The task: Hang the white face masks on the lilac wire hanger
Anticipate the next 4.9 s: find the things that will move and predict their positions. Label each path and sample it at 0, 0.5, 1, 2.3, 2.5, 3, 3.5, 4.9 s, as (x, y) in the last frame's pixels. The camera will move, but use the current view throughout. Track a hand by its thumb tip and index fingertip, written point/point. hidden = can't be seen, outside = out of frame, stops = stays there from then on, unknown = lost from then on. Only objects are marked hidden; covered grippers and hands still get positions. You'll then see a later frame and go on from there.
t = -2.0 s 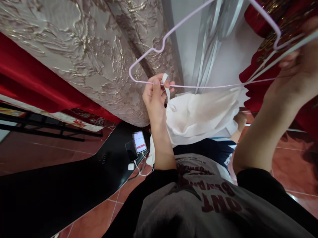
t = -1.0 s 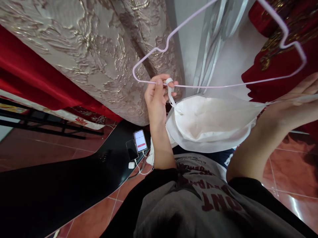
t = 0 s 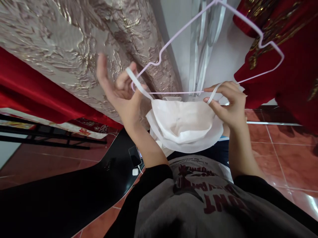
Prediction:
lilac wire hanger: (209, 54) (212, 55) (213, 55) (210, 53) (209, 53) (214, 51) (215, 52) (213, 50)
white mask-like cloth with straps: (185, 124) (192, 124) (192, 125) (192, 123) (197, 122) (197, 122) (188, 119) (200, 117)
left hand: (135, 56)/(120, 47) (150, 67)/(144, 57) (162, 67)/(159, 65) (152, 81)/(157, 90) (155, 82)/(159, 90) (177, 100)/(180, 101) (124, 79)/(119, 75) (135, 83)/(149, 93)
right hand: (201, 101)/(203, 94) (200, 102)/(201, 95) (200, 100)/(203, 94) (244, 62)/(263, 33) (221, 85)/(219, 69) (194, 101)/(194, 92) (192, 103)/(191, 92) (301, 45)/(297, 18)

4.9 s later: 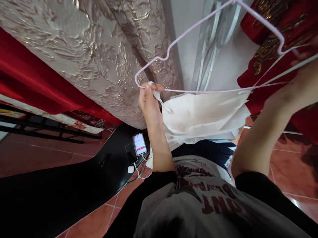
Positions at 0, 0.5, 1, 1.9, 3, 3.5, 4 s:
white mask-like cloth with straps: (205, 118) (206, 116) (194, 128) (188, 126) (210, 121) (200, 122) (192, 121)
left hand: (142, 78)/(154, 89) (142, 79)/(155, 90) (150, 84)/(158, 90) (171, 68)/(167, 69) (153, 80)/(164, 88) (155, 82)/(164, 91) (163, 87)/(171, 93)
right hand: (311, 54)/(310, 28) (232, 82)/(228, 63) (216, 91)/(211, 80) (222, 96)/(206, 90) (283, 79)/(292, 67) (249, 70)/(265, 42) (199, 97)/(196, 89)

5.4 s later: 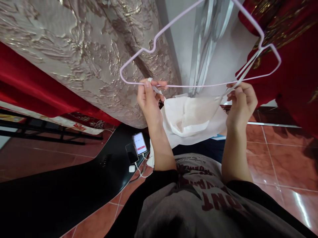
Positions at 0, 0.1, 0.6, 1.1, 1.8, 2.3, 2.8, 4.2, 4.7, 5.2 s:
lilac wire hanger: (205, 46) (205, 47) (205, 45) (205, 46) (214, 49) (222, 47) (219, 49) (213, 47) (211, 48) (210, 47)
white mask-like cloth with straps: (193, 119) (193, 119) (194, 119) (206, 116) (181, 121) (184, 118) (195, 122) (195, 121) (193, 120) (191, 119)
left hand: (147, 75)/(153, 86) (147, 76)/(153, 86) (145, 75)/(154, 86) (144, 73)/(154, 86) (135, 91)/(137, 87) (139, 69)/(131, 53) (116, 1)/(131, 22) (153, 78)/(161, 86) (167, 87)/(172, 95) (174, 95)/(178, 86)
right hand: (235, 89)/(231, 87) (238, 84)/(230, 86) (231, 93)/(227, 92) (294, 62)/(283, 46) (208, 103)/(211, 87) (212, 100)/(211, 89) (206, 101)/(207, 91) unknown

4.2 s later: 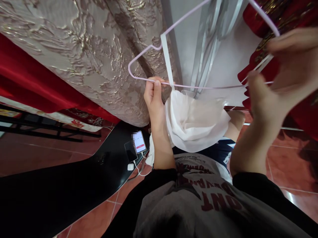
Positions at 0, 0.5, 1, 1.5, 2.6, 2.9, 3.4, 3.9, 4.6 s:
lilac wire hanger: (219, 46) (216, 48) (215, 47) (214, 47) (209, 45) (208, 44) (212, 46) (221, 45) (216, 47)
white mask-like cloth with straps: (197, 121) (195, 119) (193, 119) (184, 117) (197, 119) (195, 119) (196, 120) (211, 122) (187, 119)
left hand: (157, 76)/(163, 84) (170, 86)/(174, 94) (178, 93)/(181, 85) (123, 72)/(117, 62) (153, 75)/(157, 84) (151, 74)/(157, 85) (147, 73)/(156, 83) (156, 76)/(162, 83) (132, 72)/(122, 61)

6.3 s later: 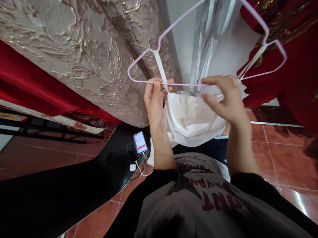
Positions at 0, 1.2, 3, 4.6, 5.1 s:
lilac wire hanger: (211, 44) (198, 45) (209, 46) stops
white mask-like cloth with straps: (195, 118) (198, 121) (209, 120) (188, 119) (211, 117)
left hand: (156, 76)/(162, 83) (153, 75)/(162, 83) (157, 75)/(164, 85) (141, 77)/(151, 78) (149, 76)/(153, 82)
right hand: (202, 95)/(201, 84) (240, 90)/(245, 83) (309, 68)/(290, 46) (201, 101)/(203, 91) unknown

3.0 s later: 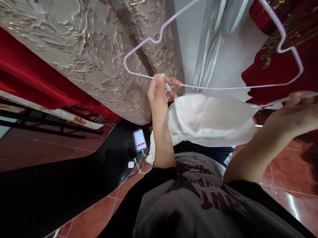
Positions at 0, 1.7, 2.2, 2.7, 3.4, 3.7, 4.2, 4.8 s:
lilac wire hanger: (218, 44) (216, 45) (217, 44) (220, 44) (224, 42) (228, 44) (217, 43) (219, 44)
white mask-like cloth with straps: (213, 120) (191, 119) (214, 117) (198, 118) (196, 116) (200, 117) (194, 118) (198, 118)
left hand: (162, 72)/(168, 82) (145, 73)/(155, 74) (152, 72)/(156, 78) (157, 70)/(161, 79) (171, 81)/(172, 88) (141, 70)/(153, 62) (155, 76)/(163, 78) (155, 74)/(162, 80)
right hand: outside/(300, 48) (205, 101)/(207, 90) unknown

